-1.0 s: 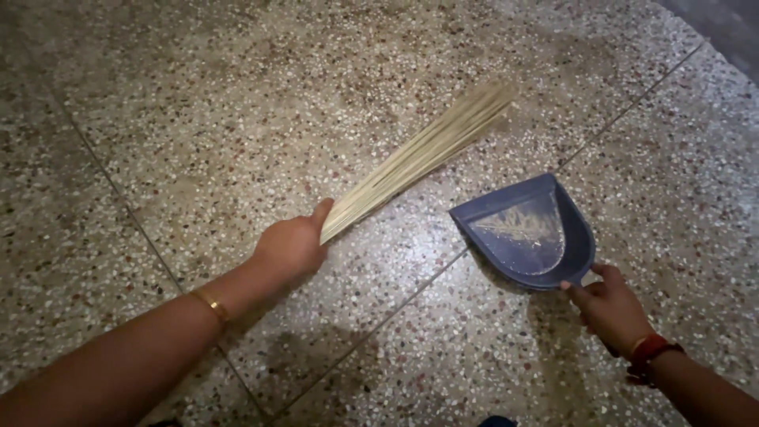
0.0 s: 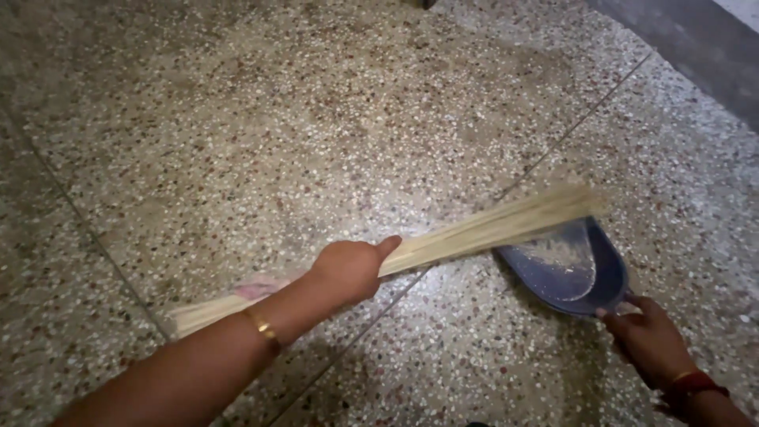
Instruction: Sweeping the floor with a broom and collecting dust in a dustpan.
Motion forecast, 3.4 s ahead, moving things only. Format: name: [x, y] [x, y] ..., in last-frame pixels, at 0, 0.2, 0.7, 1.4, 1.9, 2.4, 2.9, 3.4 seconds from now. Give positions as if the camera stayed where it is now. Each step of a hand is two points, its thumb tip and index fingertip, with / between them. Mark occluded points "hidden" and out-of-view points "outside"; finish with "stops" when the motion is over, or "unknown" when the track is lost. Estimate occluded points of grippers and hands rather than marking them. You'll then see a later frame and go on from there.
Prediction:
straw stick broom: [401, 256] [394, 211] [400, 263] [365, 291] [438, 291] [513, 311] [607, 261] [630, 210]
blue plastic dustpan: [567, 266] [563, 264] [565, 266] [514, 281] [586, 323] [663, 391] [682, 357] [717, 408]
left hand: [371, 268]/[394, 236] [364, 245]/[375, 203] [362, 282]/[381, 243] [322, 310]/[345, 276] [399, 308]/[413, 274] [476, 337]/[487, 297] [564, 288]/[572, 250] [599, 239]/[589, 205]
right hand: [601, 314]/[621, 301] [602, 318]/[624, 304] [601, 320]/[627, 306] [547, 325]/[572, 307] [610, 388]/[641, 382] outside [719, 422]/[718, 421] outside

